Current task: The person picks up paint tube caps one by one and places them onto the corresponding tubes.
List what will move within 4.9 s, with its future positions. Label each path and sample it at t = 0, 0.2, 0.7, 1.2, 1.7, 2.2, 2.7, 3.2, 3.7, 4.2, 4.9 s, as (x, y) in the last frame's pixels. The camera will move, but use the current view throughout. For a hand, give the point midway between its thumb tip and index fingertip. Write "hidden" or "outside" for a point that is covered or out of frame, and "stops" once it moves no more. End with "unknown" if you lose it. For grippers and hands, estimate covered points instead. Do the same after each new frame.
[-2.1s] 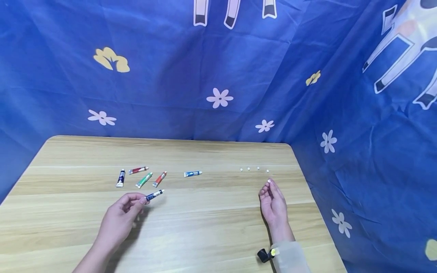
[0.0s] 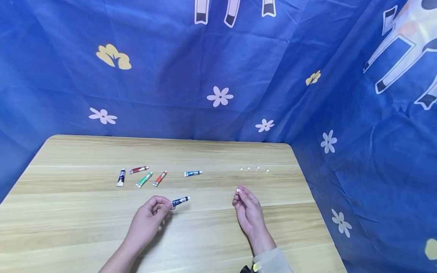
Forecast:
dark blue paint tube: (180, 201) (182, 202) (187, 205) (192, 207) (196, 209) stops
small white cap: (238, 190) (236, 191) (232, 192) (223, 197) (213, 203) (207, 207) stops
left hand: (159, 206) (161, 206) (167, 209) (172, 211) (175, 212) stops
right hand: (228, 191) (226, 192) (221, 192) (211, 197) (201, 203) (196, 208) (195, 209) (196, 209) (197, 209) (195, 208) (194, 211)

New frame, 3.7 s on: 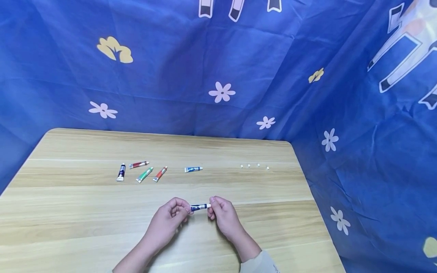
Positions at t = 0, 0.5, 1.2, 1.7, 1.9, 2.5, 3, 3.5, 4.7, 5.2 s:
dark blue paint tube: (199, 207) (196, 206) (196, 208) (196, 207) (196, 206) (197, 207) (196, 210) (197, 209) (195, 182) (194, 178)
small white cap: (209, 206) (207, 203) (206, 205) (206, 205) (206, 205) (207, 206) (206, 208) (205, 208) (203, 180) (202, 177)
left hand: (178, 210) (176, 209) (175, 210) (176, 211) (177, 210) (178, 211) (181, 214) (181, 210) (178, 184) (178, 179)
right hand: (197, 206) (196, 204) (194, 207) (195, 207) (195, 207) (195, 207) (195, 209) (195, 210) (201, 210) (212, 204)

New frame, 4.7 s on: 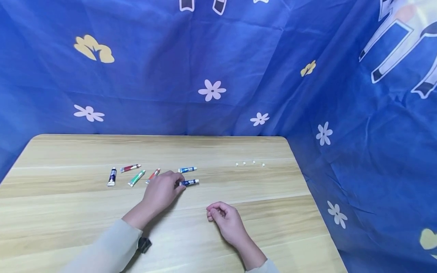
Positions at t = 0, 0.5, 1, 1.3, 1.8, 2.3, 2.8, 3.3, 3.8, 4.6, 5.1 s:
purple paint tube: (112, 177) (112, 177) (112, 177) (112, 177) (112, 177) (112, 177) (113, 174) (113, 175) (106, 181) (98, 195) (95, 197)
left hand: (172, 186) (172, 182) (171, 181) (163, 187) (133, 186) (101, 178) (95, 178) (97, 182) (93, 186) (84, 200) (80, 203)
right hand: (196, 212) (207, 205) (222, 196) (231, 192) (243, 187) (255, 182) (259, 180) (259, 178) (260, 172) (258, 165) (254, 164)

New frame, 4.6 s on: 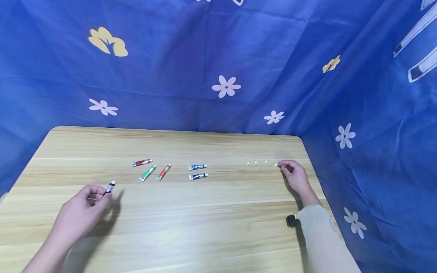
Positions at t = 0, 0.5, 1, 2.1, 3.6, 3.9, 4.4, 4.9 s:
purple paint tube: (109, 189) (106, 191) (108, 193) (112, 195) (118, 190) (126, 191) (141, 199) (159, 203)
small white cap: (276, 165) (276, 165) (275, 165) (278, 164) (287, 173) (283, 175) (277, 177) (264, 182)
left hand: (96, 193) (92, 196) (94, 198) (98, 201) (104, 195) (111, 194) (124, 199) (142, 202)
right hand: (270, 166) (266, 164) (265, 164) (267, 163) (274, 171) (271, 173) (266, 177) (252, 184)

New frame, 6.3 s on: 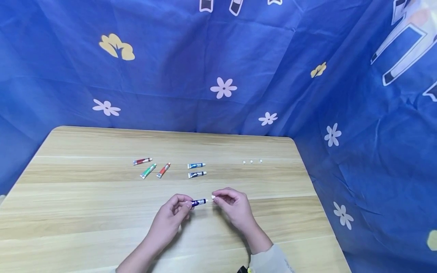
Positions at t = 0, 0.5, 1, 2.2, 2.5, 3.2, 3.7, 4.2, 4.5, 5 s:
small white cap: (213, 197) (207, 200) (207, 200) (210, 204) (209, 202) (208, 203) stops
left hand: (181, 204) (180, 203) (180, 203) (183, 207) (183, 206) (180, 205) (180, 204) (181, 204) (181, 205) (184, 214)
right hand: (202, 199) (196, 202) (196, 201) (198, 205) (201, 200) (198, 206) stops

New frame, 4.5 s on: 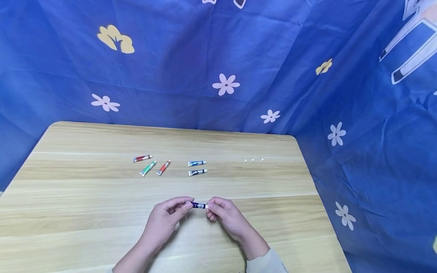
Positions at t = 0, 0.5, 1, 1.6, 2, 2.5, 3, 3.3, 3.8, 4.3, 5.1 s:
purple paint tube: (198, 206) (198, 208) (197, 205) (202, 186) (200, 181) stops
small white cap: (207, 206) (208, 206) (208, 203) (211, 184) (208, 180) stops
orange-red paint tube: (163, 168) (163, 168) (163, 168) (163, 168) (163, 168) (163, 168) (163, 168) (163, 168) (163, 168) (164, 172) (163, 191)
left hand: (182, 204) (184, 213) (182, 208) (188, 188) (185, 183) (182, 183) (158, 171) (152, 169) (150, 172) (151, 175) (152, 193)
right hand: (194, 209) (197, 209) (197, 207) (202, 204) (205, 204) (209, 203) (227, 193) (241, 187) (254, 181) (256, 178) (260, 166)

